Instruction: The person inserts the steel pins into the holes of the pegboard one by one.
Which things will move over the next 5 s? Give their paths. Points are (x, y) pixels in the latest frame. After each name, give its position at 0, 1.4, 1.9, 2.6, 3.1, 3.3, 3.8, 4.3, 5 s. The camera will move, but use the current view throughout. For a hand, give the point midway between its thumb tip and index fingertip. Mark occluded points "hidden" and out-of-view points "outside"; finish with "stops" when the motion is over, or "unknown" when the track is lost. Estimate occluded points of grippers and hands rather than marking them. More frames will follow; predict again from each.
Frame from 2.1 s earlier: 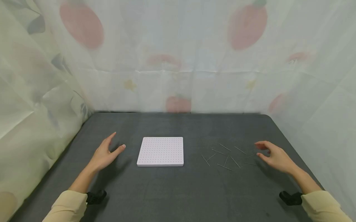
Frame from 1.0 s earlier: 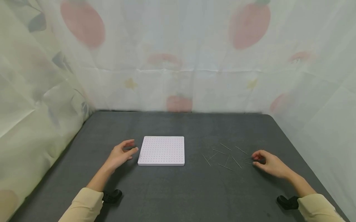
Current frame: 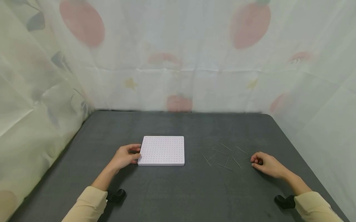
thin steel pin: (250, 163) (249, 164) (250, 162) (239, 150) (228, 143) (223, 140) (207, 136) (192, 135) (173, 140)
right hand: (249, 165) (250, 165) (249, 163) (237, 153) (225, 145) (221, 142) (204, 137) (189, 136) (170, 138)

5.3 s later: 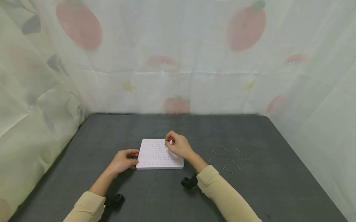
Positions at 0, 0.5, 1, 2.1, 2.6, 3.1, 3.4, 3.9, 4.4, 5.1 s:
thin steel pin: (165, 146) (156, 148) (152, 149) stops
right hand: (162, 143) (153, 147) (149, 147) (148, 149) (152, 147) (160, 145) (166, 145) (181, 146) (199, 145) (229, 147)

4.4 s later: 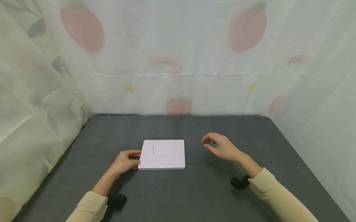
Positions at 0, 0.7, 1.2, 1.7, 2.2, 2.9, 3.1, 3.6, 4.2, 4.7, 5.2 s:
thin steel pin: (249, 159) (249, 159) (249, 159) (249, 159) (249, 159) (249, 159) (249, 159) (249, 160) (249, 158) (244, 151) (237, 146)
right hand: (200, 146) (230, 148) (241, 154) (246, 158) (247, 160) (247, 161) (247, 161) (247, 162) (247, 159) (242, 152) (234, 148)

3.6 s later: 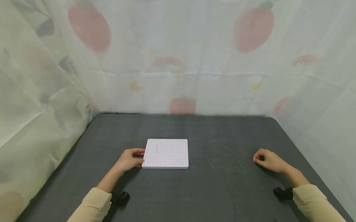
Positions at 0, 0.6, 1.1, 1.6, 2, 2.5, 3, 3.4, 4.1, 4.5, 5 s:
thin steel pin: (253, 160) (253, 158) (248, 152) (241, 146) (232, 145) (221, 142) (208, 139) (197, 140) (181, 141) (172, 143) (165, 146)
right hand: (251, 162) (251, 159) (246, 152) (238, 148) (229, 145) (218, 141) (205, 137) (194, 138) (178, 138) (168, 141) (161, 143)

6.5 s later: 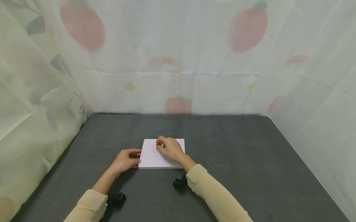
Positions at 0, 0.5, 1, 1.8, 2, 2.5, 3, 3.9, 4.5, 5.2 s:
right hand: (153, 147) (152, 147) (159, 145) (176, 139) (182, 138) (194, 136) (210, 137) (235, 143) (238, 151) (238, 153)

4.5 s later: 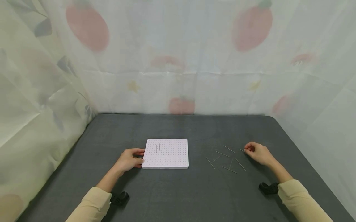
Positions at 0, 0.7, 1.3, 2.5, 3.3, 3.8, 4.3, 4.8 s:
thin steel pin: (244, 152) (244, 152) (243, 152) (238, 145) (225, 137) (212, 137) (200, 139) (187, 142)
right hand: (242, 152) (241, 154) (241, 154) (236, 146) (222, 138) (210, 137) (197, 138) (184, 141)

